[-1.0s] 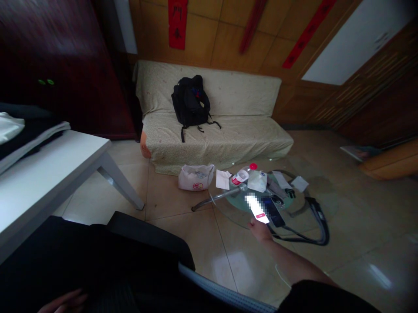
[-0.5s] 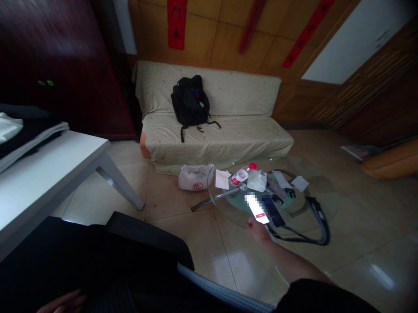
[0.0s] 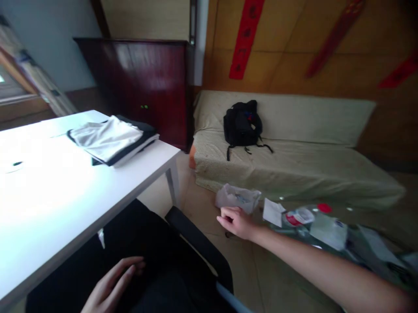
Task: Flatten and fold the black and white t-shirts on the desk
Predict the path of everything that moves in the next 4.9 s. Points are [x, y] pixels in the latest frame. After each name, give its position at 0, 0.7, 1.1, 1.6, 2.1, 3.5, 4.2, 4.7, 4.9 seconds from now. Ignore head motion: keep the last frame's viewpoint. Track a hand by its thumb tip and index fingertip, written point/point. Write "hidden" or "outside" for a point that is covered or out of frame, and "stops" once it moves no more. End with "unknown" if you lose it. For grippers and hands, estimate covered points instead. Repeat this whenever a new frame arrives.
off-white t-shirt: [108, 137] [108, 137] [108, 137] [108, 137] [108, 132] [9, 241] outside outside outside
right hand: [219, 219]/[228, 225] [66, 213]/[55, 218] [31, 206]/outside [38, 192]/[23, 198] [79, 153]/[74, 146] [14, 195]/[22, 193] outside [28, 206]/[11, 205] [44, 191]/[33, 194]

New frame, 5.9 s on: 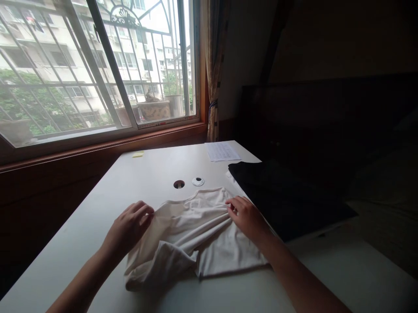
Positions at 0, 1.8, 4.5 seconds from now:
off-white t-shirt: [189, 237] [165, 235] [101, 230]
left hand: [152, 216]/[153, 219] [83, 206]/[82, 204] [110, 218]/[112, 209]
right hand: [231, 207]/[226, 205] [233, 215]/[228, 221] [221, 224]/[214, 226]

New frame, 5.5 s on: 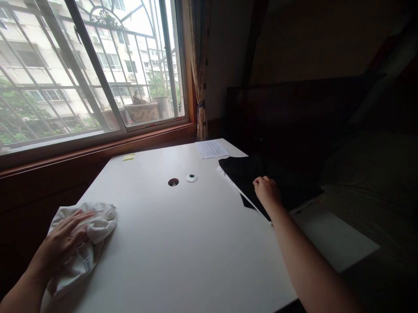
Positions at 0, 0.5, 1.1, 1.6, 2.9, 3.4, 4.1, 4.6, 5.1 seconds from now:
black t-shirt with pink print: [271, 181] [270, 181] [218, 224] [217, 235] [185, 217] [182, 219] [184, 236] [186, 239] [186, 245]
left hand: [85, 226]/[93, 217] [100, 224]/[106, 219] [158, 230]/[169, 217] [172, 240]/[177, 239] unknown
right hand: [256, 182]/[254, 185] [248, 178]/[246, 180] [202, 277]/[195, 276] [220, 194]/[222, 183] [253, 178]/[250, 181] [221, 208]/[222, 217] [214, 216]/[206, 200] [211, 220]/[210, 222] [208, 217]/[203, 210]

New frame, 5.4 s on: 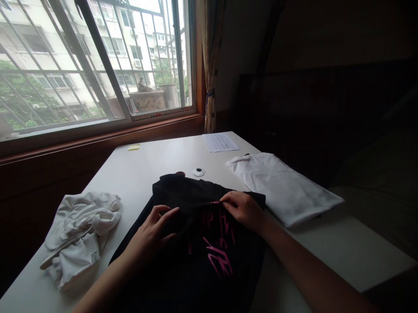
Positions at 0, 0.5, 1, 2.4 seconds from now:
black t-shirt with pink print: [195, 248] [187, 239] [171, 235] [80, 241]
left hand: [174, 232]/[179, 210] [128, 205]/[131, 197] unknown
right hand: [225, 203]/[221, 205] [242, 187]/[241, 188] [245, 191]/[246, 195] [227, 203]/[222, 203]

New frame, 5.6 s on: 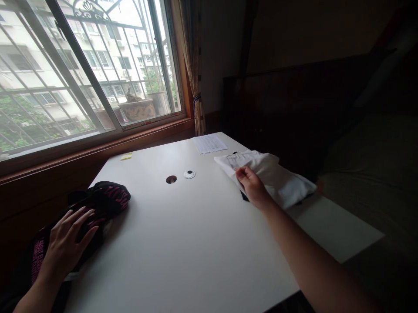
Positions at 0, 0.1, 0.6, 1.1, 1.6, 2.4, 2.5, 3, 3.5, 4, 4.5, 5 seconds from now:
white collared shirt: [269, 177] [267, 180] [222, 231] [224, 241] [190, 231] [193, 228] [193, 231] [196, 240] [198, 231] [184, 189] [184, 211] [182, 211]
left hand: [95, 227]/[96, 212] [100, 225]/[103, 213] [177, 224]/[183, 212] [192, 235]/[198, 213] [91, 204]/[87, 193] [170, 260]/[171, 265] [166, 293]/[168, 287] [173, 237]/[176, 241] [159, 210]/[161, 213] [75, 174]/[69, 171] [152, 206]/[155, 201] [155, 194]/[159, 196]
right hand: [236, 172]/[237, 174] [227, 178]/[228, 182] [209, 255]/[200, 258] [225, 179]/[224, 176] [211, 203]/[207, 194] [220, 202]/[218, 205] [218, 192]/[217, 195] [211, 212]/[203, 197] [245, 190]/[245, 190] [258, 178]/[261, 181] [263, 176]/[257, 178] [207, 208]/[202, 199]

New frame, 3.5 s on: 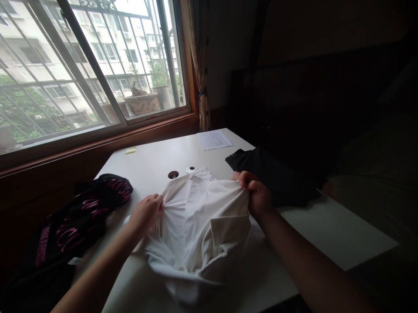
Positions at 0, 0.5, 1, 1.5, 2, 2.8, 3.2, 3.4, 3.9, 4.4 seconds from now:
white collared shirt: [196, 228] [182, 185] [182, 207] [181, 206] [172, 211] [175, 224] [175, 230] [175, 230] [169, 233] [169, 237]
left hand: [159, 204]/[161, 207] [77, 166]/[71, 162] [152, 200]/[155, 196] [155, 189]/[159, 190] [105, 192]/[107, 189] [156, 219]/[162, 212] [145, 214]/[145, 217] [130, 201]/[128, 203] [107, 188]/[105, 182] [174, 235]/[177, 227]
right hand: [247, 189]/[247, 188] [262, 177]/[264, 180] [266, 175]/[260, 177] [207, 205]/[202, 195] [235, 175]/[233, 181] [231, 182]/[240, 196] [242, 182]/[249, 197] [239, 183]/[248, 198] [231, 185]/[244, 197] [229, 183]/[241, 195]

